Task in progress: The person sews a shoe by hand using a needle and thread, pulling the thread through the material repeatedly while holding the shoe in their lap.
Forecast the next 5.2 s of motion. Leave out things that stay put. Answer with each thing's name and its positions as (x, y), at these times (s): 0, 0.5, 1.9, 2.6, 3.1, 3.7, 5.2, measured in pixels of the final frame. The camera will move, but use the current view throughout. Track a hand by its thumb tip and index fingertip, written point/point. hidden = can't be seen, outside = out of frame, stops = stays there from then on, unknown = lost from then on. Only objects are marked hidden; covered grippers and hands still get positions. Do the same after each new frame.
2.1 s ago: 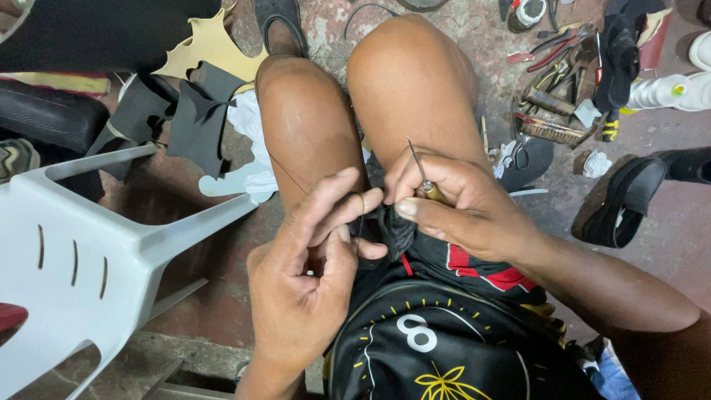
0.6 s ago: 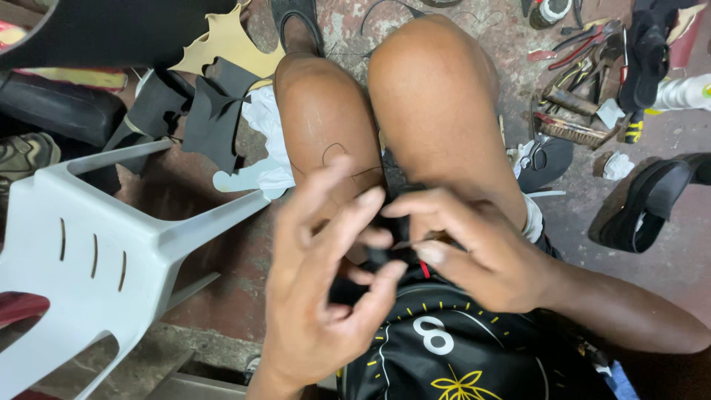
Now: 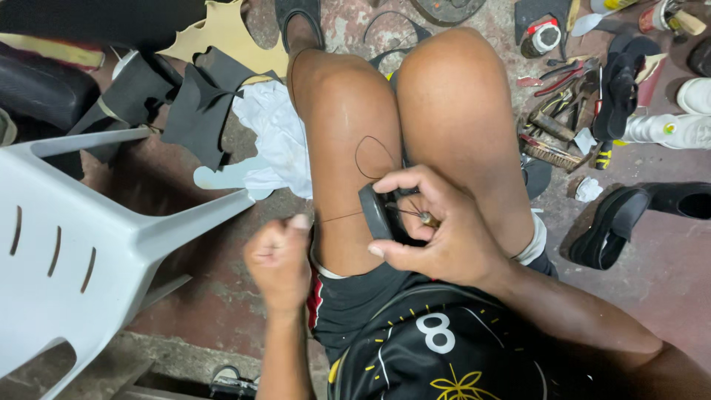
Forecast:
black sandal with patterned strap: (383, 213) (369, 210) (412, 219) (412, 219) (412, 219) (412, 219) (391, 192)
sewing awl with wooden handle: (424, 218) (409, 212) (466, 202) (441, 184) (448, 181) (462, 171) (482, 274)
black thread: (347, 216) (333, 206) (419, 201) (392, 167) (397, 162) (371, 217) hidden
left hand: (299, 221)/(280, 258) (300, 214)/(285, 200) (355, 235)/(345, 221) (384, 246)/(336, 245) (371, 238)/(325, 244) (332, 223)/(335, 231) (341, 231)/(314, 196)
right hand: (377, 255)/(380, 192) (370, 257)/(370, 188) (448, 219)/(449, 213) (428, 201)/(437, 215) (423, 199)/(443, 205) (440, 178)/(449, 194) (465, 279)/(459, 270)

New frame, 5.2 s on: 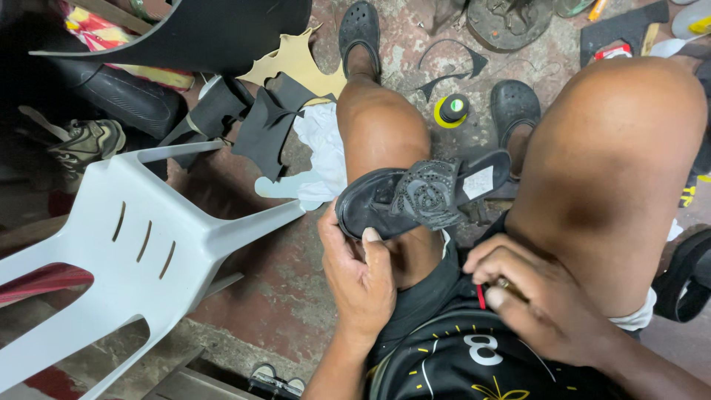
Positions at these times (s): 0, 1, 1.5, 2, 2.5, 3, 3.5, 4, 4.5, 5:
black sandal with patterned strap: (420, 196) (415, 190) (412, 193) (417, 193) (413, 190) (416, 186) (419, 187) (419, 184) (465, 202) (497, 218)
sewing awl with wooden handle: (505, 287) (398, 222) (398, 224) (405, 222) (402, 221) (402, 222) (401, 223) (404, 210) (568, 209) (563, 207)
left hand: (372, 229)/(350, 196) (388, 240)/(348, 198) (393, 246)/(351, 204) (400, 247)/(363, 205) (401, 246)/(368, 200) (395, 243)/(364, 199) (403, 247)/(369, 201) (411, 239)/(373, 193) (494, 266)/(443, 210) (529, 277)/(460, 230)
right hand: (488, 291)/(483, 280) (435, 252)/(413, 220) (440, 263)/(415, 224) (452, 267)/(420, 227) (451, 254)/(416, 219) (459, 249)/(408, 217) (457, 256)/(417, 222) (454, 261)/(415, 212) (529, 214)/(520, 212) (527, 218)/(521, 214)

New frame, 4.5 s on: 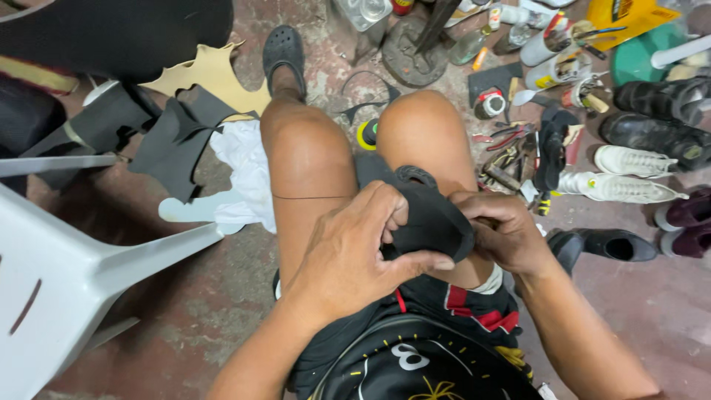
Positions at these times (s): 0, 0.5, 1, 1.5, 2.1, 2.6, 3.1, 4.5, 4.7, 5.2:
black sandal with patterned strap: (417, 211) (439, 220) (444, 222) (435, 216) (432, 220) (427, 220) (403, 210) (402, 218) stops
sewing awl with wooden handle: (487, 223) (483, 222) (487, 222) (487, 224) (476, 223) (472, 225) (464, 221) (427, 244) (442, 244) (447, 239)
black thread: (317, 198) (317, 198) (317, 198) (317, 198) (317, 198) (317, 198) (301, 206) (384, 253) (374, 235) (314, 245)
left hand: (444, 268)/(395, 221) (473, 275)/(412, 239) (479, 276)/(418, 245) (466, 276)/(412, 242) (457, 281)/(403, 246) (454, 285)/(397, 246) (396, 270)/(372, 278) (379, 248)/(375, 231) (382, 244)/(377, 228) (434, 270)/(393, 226)
right hand: (457, 230)/(450, 228) (456, 233)/(451, 230) (467, 232)/(453, 229) (459, 232)/(452, 232) (454, 230)/(448, 228) (452, 231)/(449, 228) (449, 235)/(440, 234) (425, 260)/(429, 240) (426, 252)/(437, 237) (423, 246)/(465, 238)

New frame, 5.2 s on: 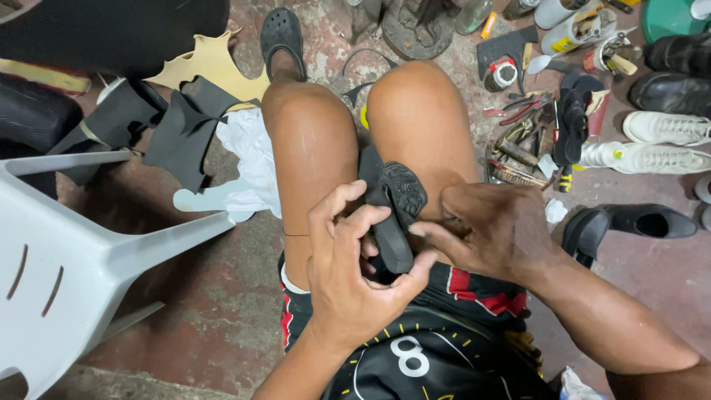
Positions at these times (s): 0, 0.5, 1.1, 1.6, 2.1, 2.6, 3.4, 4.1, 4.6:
black sandal with patterned strap: (391, 204) (411, 190) (398, 207) (393, 217) (405, 229) stops
sewing awl with wooden handle: (442, 226) (489, 231) (431, 239) (436, 252) (472, 249) (431, 247) (422, 265) (554, 267) (445, 269)
black thread: (298, 234) (446, 227) (382, 223) (351, 234) (366, 238) (338, 226) (332, 203) (470, 301) (335, 253)
left hand: (424, 258)/(377, 213) (446, 254)/(438, 219) (389, 238)/(384, 236) (328, 242)/(326, 200) (324, 260)/(324, 210) (281, 242)/(284, 184) (217, 215)/(220, 176) (381, 281)/(395, 220) (422, 318)/(403, 207)
right hand: (417, 234)/(462, 225) (448, 236)/(505, 232) (408, 261)/(403, 218) (406, 243)/(395, 236) (433, 245)/(432, 242) (398, 251)/(415, 242) (391, 264)/(377, 244) (516, 290)/(518, 298) (406, 273)/(403, 266)

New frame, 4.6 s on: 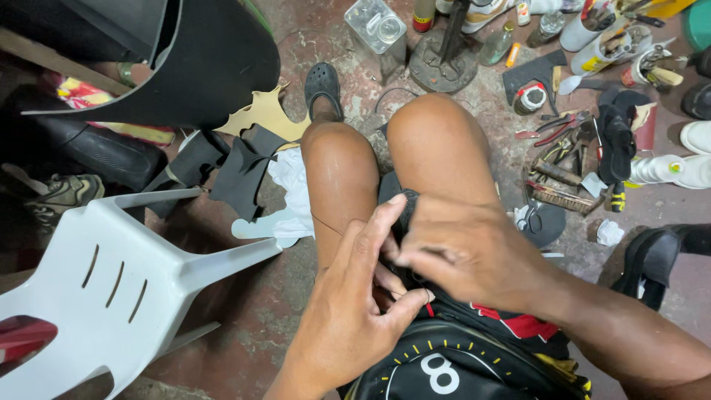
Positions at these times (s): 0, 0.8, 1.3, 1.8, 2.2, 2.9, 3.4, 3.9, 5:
black sandal with patterned strap: (400, 213) (400, 213) (400, 213) (400, 213) (400, 213) (418, 234) (407, 220) (403, 216) (399, 217)
sewing awl with wooden handle: (447, 256) (587, 296) (478, 259) (541, 191) (504, 221) (441, 274) (445, 255) (428, 260) (403, 253)
black thread: (333, 229) (495, 294) (450, 297) (475, 218) (477, 205) (468, 215) (373, 259) (360, 266) (431, 203)
left hand: (423, 298)/(394, 195) (450, 314)/(452, 244) (452, 311)/(428, 222) (454, 309)/(422, 213) (451, 303)/(406, 210) (375, 273)/(366, 284) (313, 265)/(329, 276) (306, 261)/(288, 284) (361, 274)/(335, 279)
right hand: (411, 260)/(408, 254) (553, 321)/(559, 330) (448, 266)/(448, 252) (514, 190)/(521, 178) (503, 279)/(480, 250) (406, 311)/(411, 244) (404, 299)/(411, 231) (391, 296)/(394, 236) (412, 268)/(397, 240)

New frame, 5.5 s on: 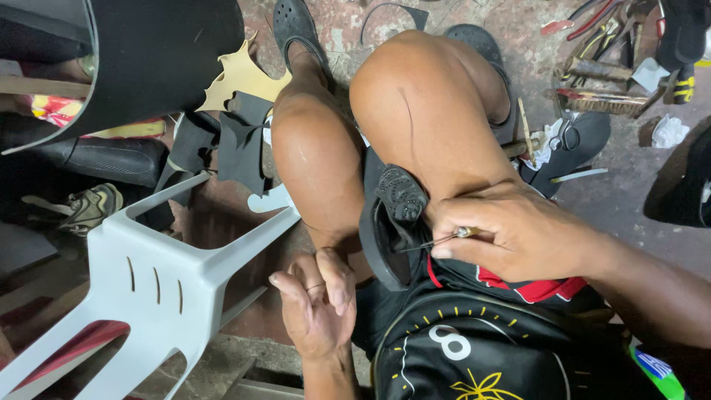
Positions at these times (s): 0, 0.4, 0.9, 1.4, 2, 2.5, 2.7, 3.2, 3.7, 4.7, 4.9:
black sandal with patterned strap: (393, 218) (393, 218) (393, 218) (393, 218) (393, 218) (382, 215) (361, 223) (386, 289) (402, 282) (409, 249) (410, 248)
sewing awl with wooden handle: (462, 232) (513, 198) (464, 208) (451, 214) (483, 189) (454, 168) (447, 153) (476, 114) (623, 59) (614, 23) (617, 33)
black thread: (417, 247) (440, 234) (354, 262) (357, 255) (376, 240) (363, 176) (360, 164) (375, 142) (470, 170) (485, 134) (469, 131)
left hand: (285, 283)/(320, 293) (380, 266)/(352, 236) (389, 275)/(320, 278) (389, 262)/(326, 279) (360, 241)/(334, 270) (427, 251)/(357, 213) (373, 255)/(327, 224) (335, 262)/(348, 217) (359, 231)/(385, 200) (389, 203)/(402, 168) (391, 201)/(405, 162)
right hand: (439, 253)/(445, 239) (480, 220)/(497, 225) (461, 220)/(466, 240) (438, 232)/(446, 247) (461, 193)/(472, 207) (436, 179)/(437, 204) (417, 165)/(424, 184) (441, 132)/(443, 152) (570, 67)/(575, 90) (606, 41)/(598, 50) (604, 68)/(588, 67)

